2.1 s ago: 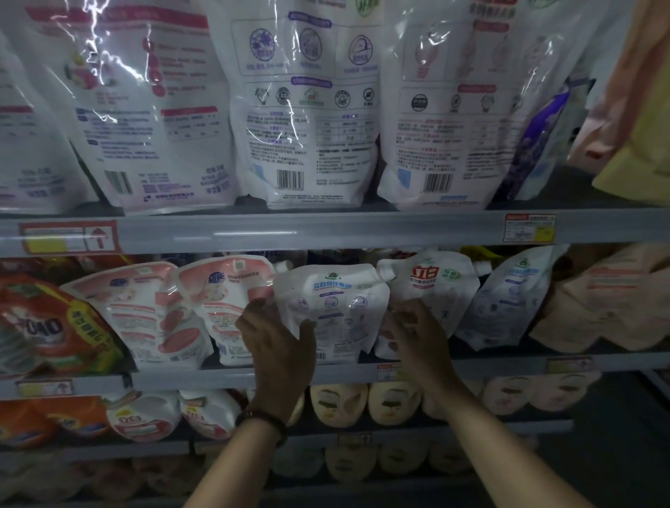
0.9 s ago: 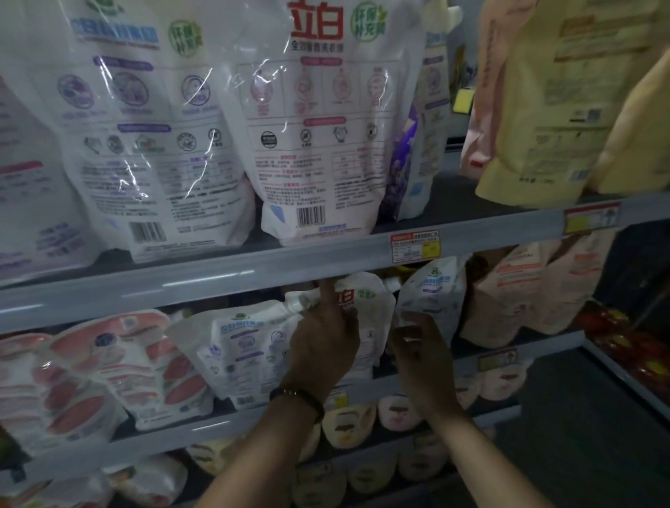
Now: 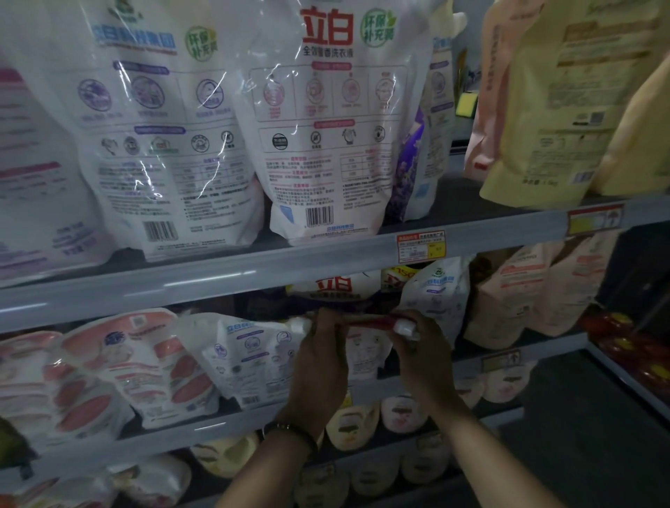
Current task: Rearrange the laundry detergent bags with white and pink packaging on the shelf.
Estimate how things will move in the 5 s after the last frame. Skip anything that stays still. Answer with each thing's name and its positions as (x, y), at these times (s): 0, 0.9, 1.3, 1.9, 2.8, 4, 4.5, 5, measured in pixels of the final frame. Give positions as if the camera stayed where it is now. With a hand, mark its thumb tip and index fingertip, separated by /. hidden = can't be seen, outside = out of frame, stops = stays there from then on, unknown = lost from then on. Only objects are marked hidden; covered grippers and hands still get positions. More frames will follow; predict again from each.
white and pink Liby detergent pouch: (361, 346) (373, 340) (394, 351) (424, 343) (473, 280) (556, 242) (555, 244) (586, 228)
white and purple detergent pouch with pale yellow top: (433, 126) (433, 126) (433, 126) (433, 126) (433, 126) (459, 62) (464, 63) (500, 37)
left hand: (340, 324)/(344, 320) (342, 314)/(352, 314) (358, 307)/(368, 301) (376, 335)/(372, 320) (424, 284)/(434, 269) (472, 153)/(449, 154) (441, 144)/(459, 159) (502, 115)/(462, 136)
right hand: (388, 329)/(391, 316) (410, 315)/(395, 323) (431, 314)/(419, 324) (487, 294)/(468, 301) (598, 211)/(554, 207) (669, 214)/(623, 211) (668, 213)/(621, 216) outside/(656, 201)

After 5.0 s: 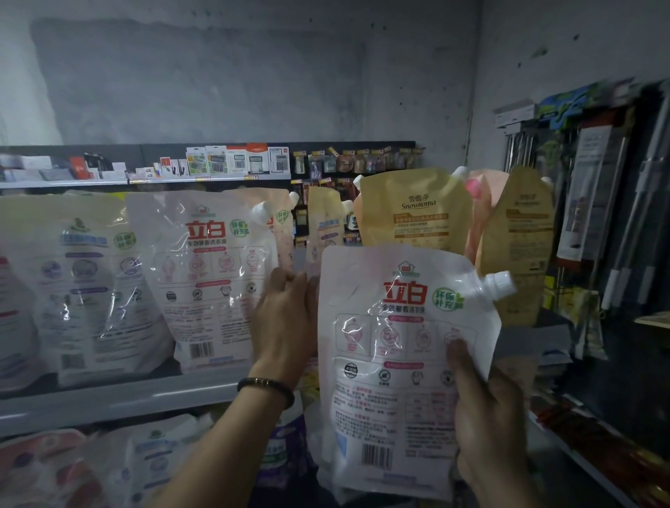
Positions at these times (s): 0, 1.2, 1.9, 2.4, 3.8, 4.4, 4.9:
white and pink Liby detergent pouch: (403, 367) (352, 307) (315, 268) (310, 268) (313, 263) (302, 267) (302, 267)
white and purple detergent pouch with pale yellow top: (326, 230) (219, 296) (151, 334) (134, 348) (196, 353) (226, 357) (247, 376)
left hand: (319, 282)/(310, 291) (151, 300)/(164, 329) (52, 357)/(74, 396) (34, 368)/(54, 419) (117, 367)/(134, 406) (149, 373)/(163, 416) (176, 391)/(178, 439)
right hand: (453, 348)/(433, 347) (397, 287)/(389, 277) (353, 235)/(345, 240) (338, 230)/(330, 235) (316, 247)/(313, 263) (316, 313)/(302, 313) (310, 350)/(303, 357)

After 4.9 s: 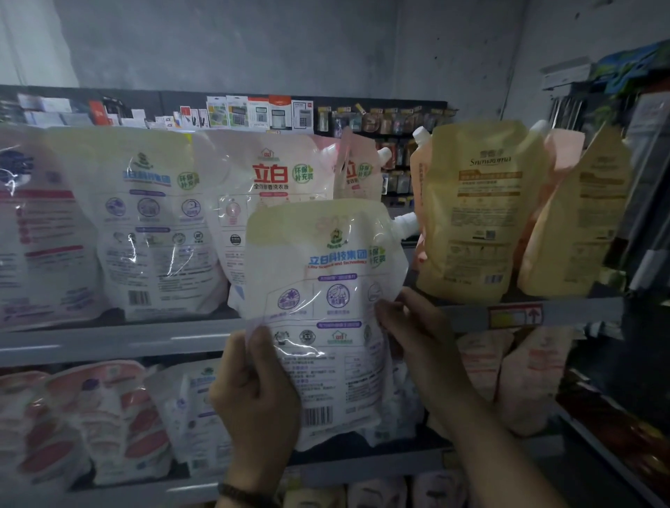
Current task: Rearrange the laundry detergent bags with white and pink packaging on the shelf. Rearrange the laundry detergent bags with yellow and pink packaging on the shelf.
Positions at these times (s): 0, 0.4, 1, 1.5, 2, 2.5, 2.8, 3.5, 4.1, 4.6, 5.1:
white and purple detergent pouch with pale yellow top: (322, 319) (318, 344) (318, 379) (317, 398) (312, 400) (307, 409) (305, 405) (308, 400) stops
peach-pink Snowroma detergent pouch: (479, 372) (479, 372) (479, 372) (479, 372) (479, 372) (479, 372) (479, 372) (479, 372) (479, 372) (494, 376) (498, 377)
left hand: (258, 328)/(265, 372) (255, 350)/(262, 389) (265, 388)/(262, 418) (269, 404)/(279, 417) (263, 409)/(270, 423) (266, 414)/(272, 426) (263, 409)/(269, 426) (289, 423)/(283, 420) (388, 410)/(390, 417) (451, 367)/(440, 348) (438, 359)/(436, 375)
right hand: (381, 300)/(372, 306) (390, 314)/(383, 336) (380, 354)/(375, 372) (371, 380)/(366, 394) (362, 385)/(357, 396) (354, 397)/(344, 393) (353, 392)/(344, 396) (362, 394)/(356, 401) (460, 400)/(452, 407) (519, 393)/(507, 392) (521, 401)/(512, 404)

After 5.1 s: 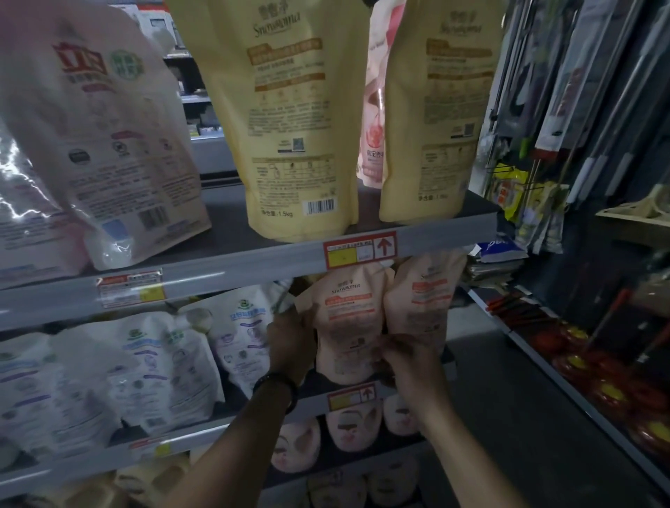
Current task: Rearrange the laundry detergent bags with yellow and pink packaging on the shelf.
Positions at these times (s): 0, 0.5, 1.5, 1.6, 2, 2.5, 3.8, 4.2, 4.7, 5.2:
peach-pink Snowroma detergent pouch: (348, 323) (339, 328) (331, 338) (331, 339) (311, 341) (255, 311) hidden (166, 129) (175, 128) (184, 127)
left hand: (307, 306)/(308, 324) (301, 319)/(305, 332) (284, 338)/(293, 330) (278, 336)/(290, 339) (247, 326)/(256, 350) (145, 264)/(136, 326) unknown
right hand: (381, 344)/(371, 349) (379, 323)/(374, 316) (371, 326)/(369, 319) (374, 324)/(371, 321) (364, 293)/(361, 292) (327, 231)/(315, 240) unknown

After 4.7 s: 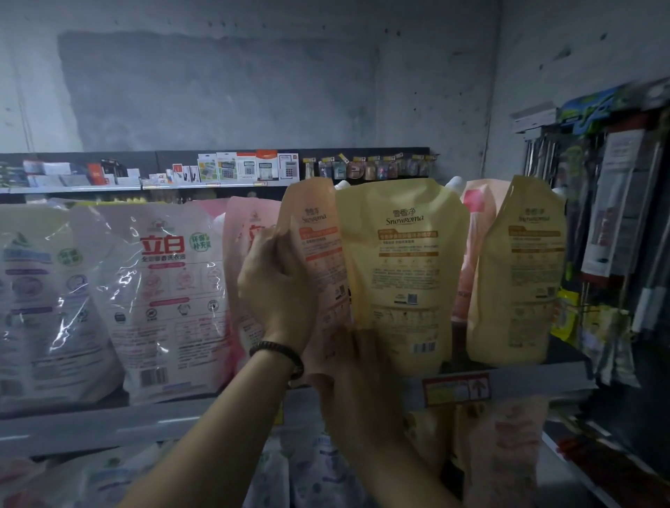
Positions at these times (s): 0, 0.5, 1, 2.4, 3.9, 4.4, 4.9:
yellow Snowroma detergent pouch: (404, 272) (404, 272) (406, 272) (433, 264) (444, 478) (436, 478) (437, 467)

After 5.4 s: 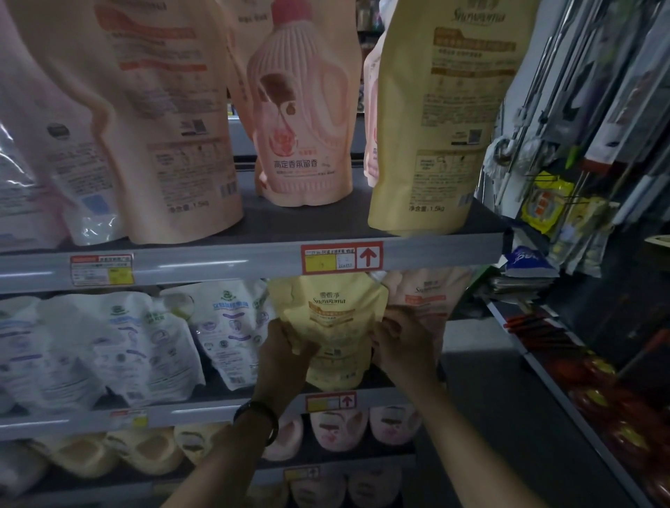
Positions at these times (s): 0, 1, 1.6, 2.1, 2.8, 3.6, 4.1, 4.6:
peach-pink Snowroma detergent pouch: (427, 304) (427, 319) (434, 320) (446, 326) (468, 353) (384, 279) (282, 115) (237, 32)
left hand: (314, 344)/(297, 329) (417, 345)/(410, 326) (402, 304)/(409, 310) (423, 329)/(419, 320) (424, 351)/(423, 329) (339, 288)/(334, 273) (204, 102)/(221, 99) outside/(167, 41)
right hand: (376, 320)/(372, 322) (431, 306)/(455, 289) (440, 314)/(446, 297) (468, 326)/(470, 320) (487, 329)/(491, 315) (429, 232)/(435, 203) (383, 20)/(393, 33) outside

